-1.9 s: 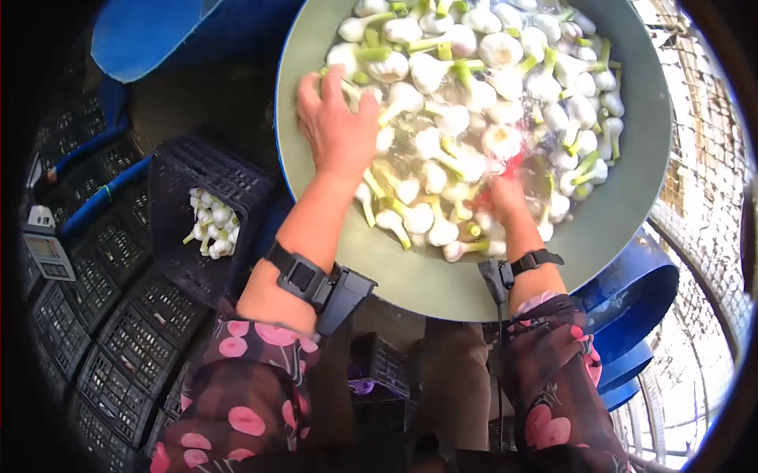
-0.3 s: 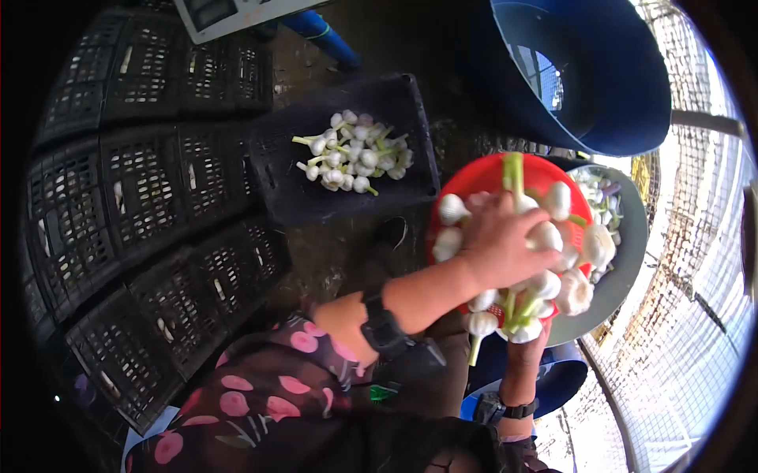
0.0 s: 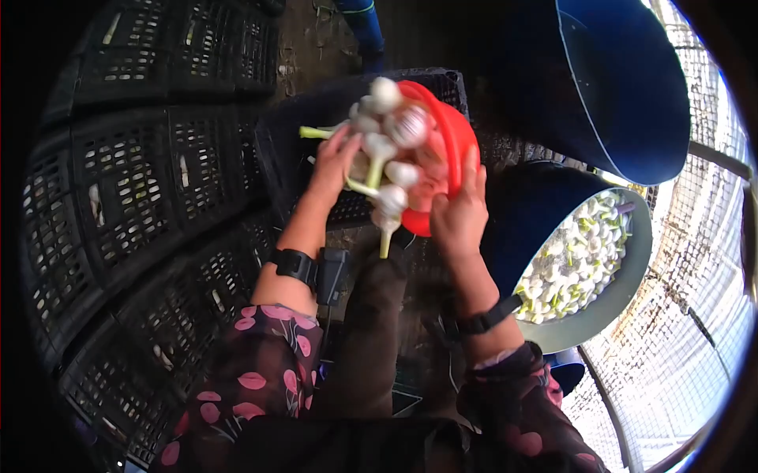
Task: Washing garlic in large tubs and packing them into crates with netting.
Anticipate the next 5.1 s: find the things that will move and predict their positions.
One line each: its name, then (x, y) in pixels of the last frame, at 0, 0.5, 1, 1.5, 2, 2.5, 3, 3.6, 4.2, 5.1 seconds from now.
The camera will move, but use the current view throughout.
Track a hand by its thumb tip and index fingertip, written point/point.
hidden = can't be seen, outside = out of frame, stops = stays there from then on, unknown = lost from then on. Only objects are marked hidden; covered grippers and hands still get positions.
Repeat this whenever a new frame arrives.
red plastic colander: (429, 156) (410, 115) (599, 222) (567, 292) (548, 281) (564, 282) (579, 265) (364, 121) (491, 114) (552, 284)
bunch of garlic bulbs: (381, 154) (366, 150) (366, 150) (366, 150) (366, 150) (366, 150) (366, 150) hidden hidden hidden
bunch of garlic bulbs: hidden hidden hidden (519, 267) (537, 269) (560, 280) (579, 273) (336, 150) (361, 148) (361, 148)
left hand: (355, 140)/(350, 130) (344, 189)/(333, 179) (440, 215)/(442, 197) (524, 231)/(510, 214) (545, 257)/(533, 246) (583, 276)/(569, 263) (605, 274)/(592, 248) (319, 165)/(308, 155) (373, 213)/(350, 194) (541, 218)/(530, 192)
right hand: (445, 187)/(475, 153) (464, 159)/(459, 114) (604, 288)/(617, 278) (565, 321)/(579, 311) (547, 305)/(547, 292) (566, 321)/(571, 303) (574, 331)/(585, 304) (427, 159)/(438, 117) (534, 173)/(564, 152) (553, 306)/(562, 293)

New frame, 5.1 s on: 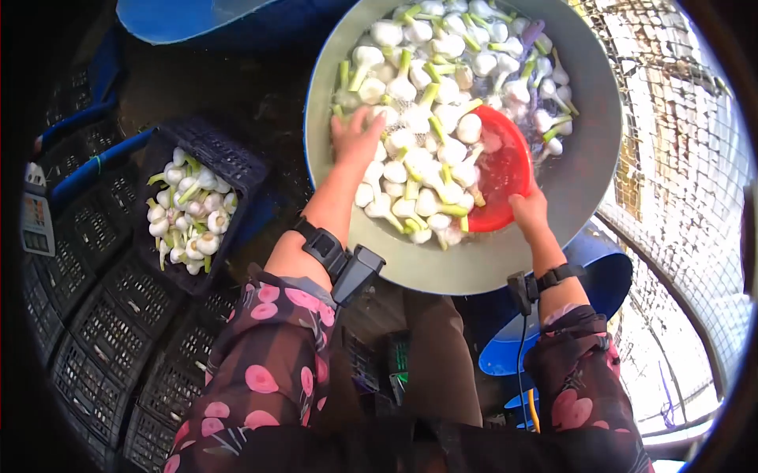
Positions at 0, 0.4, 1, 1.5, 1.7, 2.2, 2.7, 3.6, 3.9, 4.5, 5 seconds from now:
red plastic colander: (495, 168) (452, 154) (507, 188) (205, 165) (129, 214) (128, 189) (278, 64) (518, 200) (432, 157) (442, 178) (467, 178)
bunch of garlic bulbs: (426, 160) (429, 152) (500, 177) (240, 149) (187, 200) (193, 205) stops
bunch of garlic bulbs: hidden hidden hidden hidden hidden hidden hidden hidden (410, 151) (439, 151) (471, 136)
left hand: (374, 115)/(349, 100) (426, 143)/(407, 127) (511, 190)/(493, 155) (189, 198)/(159, 185) (174, 220)/(155, 214) (190, 252)/(175, 244) (159, 236)/(148, 227) (222, 265)/(220, 250) (250, 272)/(250, 255) (284, 247)/(286, 227) (258, 254)/(255, 236)
right hand: (516, 195)/(521, 170) (464, 186)/(467, 159) (527, 256)/(536, 221) (271, 220)/(268, 166) (179, 204)/(140, 188) (139, 176)/(110, 170) (299, 145)/(326, 112) (527, 236)/(566, 215) (461, 189)/(468, 167) (468, 231)/(473, 213) (498, 273)/(510, 230)

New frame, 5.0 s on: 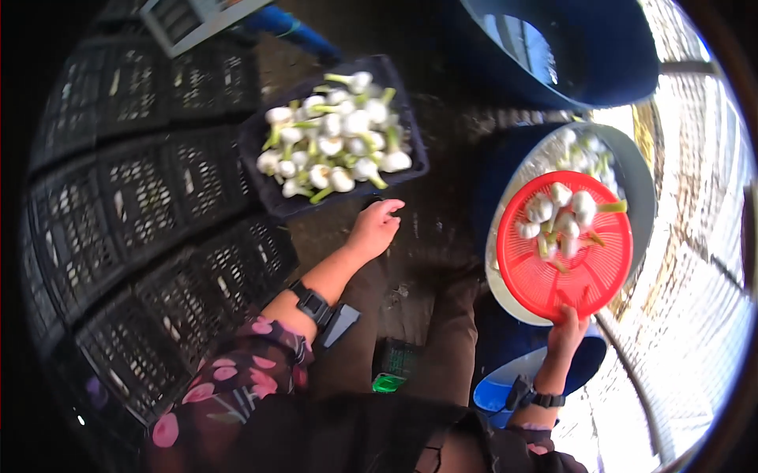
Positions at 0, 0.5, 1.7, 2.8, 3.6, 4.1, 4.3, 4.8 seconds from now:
red plastic colander: (564, 246) (293, 140) (592, 279) (606, 274) (578, 253) stops
bunch of garlic bulbs: (563, 221) (318, 176) (337, 156) hidden hidden hidden hidden hidden
left hand: (395, 218)/(399, 203) (243, 164)/(255, 148) (280, 234)/(277, 222) (262, 209)/(256, 196) (324, 241)/(322, 224) (313, 244)/(308, 229) (304, 263)/(300, 250) (291, 258)/(287, 250)
right hand: (564, 304)/(575, 284) (352, 156)/(318, 120) (568, 317)/(565, 312) (558, 260)/(552, 252) (546, 220)/(546, 216) (423, 148)/(438, 133) (473, 224)/(481, 216) (472, 239)/(477, 227)

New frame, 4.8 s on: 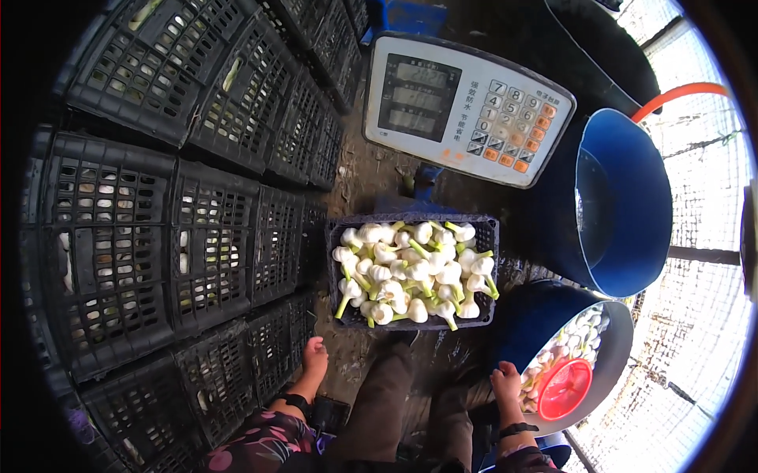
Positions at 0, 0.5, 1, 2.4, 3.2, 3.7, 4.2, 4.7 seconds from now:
white garlic bulb: hidden hidden hidden hidden hidden hidden (416, 259) (365, 304)
left hand: (327, 347)/(323, 338) (372, 306)/(363, 311) (359, 275)/(356, 270) (326, 301)/(335, 297) (335, 323)/(336, 326) (328, 320)/(330, 322) (346, 329)/(345, 331) (340, 330)/(344, 332)
right hand: (497, 370)/(503, 362) (434, 291)/(465, 272) (434, 269)/(447, 249) (507, 264)/(492, 267) (437, 248)/(425, 226) (399, 247)/(400, 224) (415, 267)/(427, 245) (369, 318)/(373, 291)

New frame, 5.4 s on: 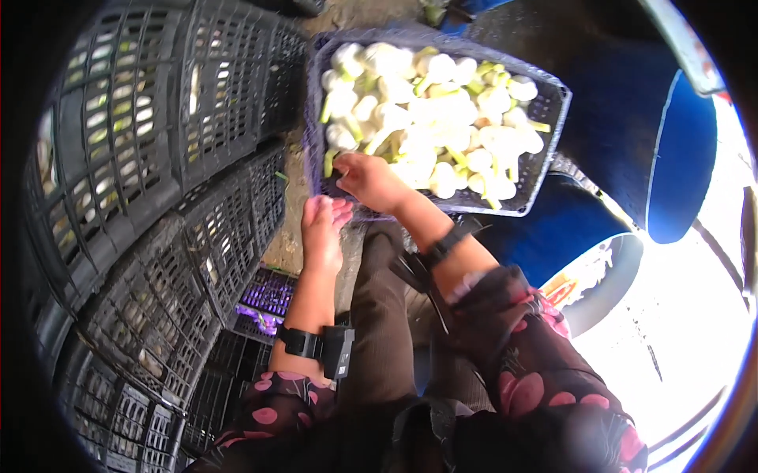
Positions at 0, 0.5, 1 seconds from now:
left hand: (323, 197)/(330, 200) (381, 223)/(385, 227) (396, 217)/(405, 226)
right hand: (352, 174)/(344, 162) (536, 176)/(531, 174) (530, 185)/(525, 189)

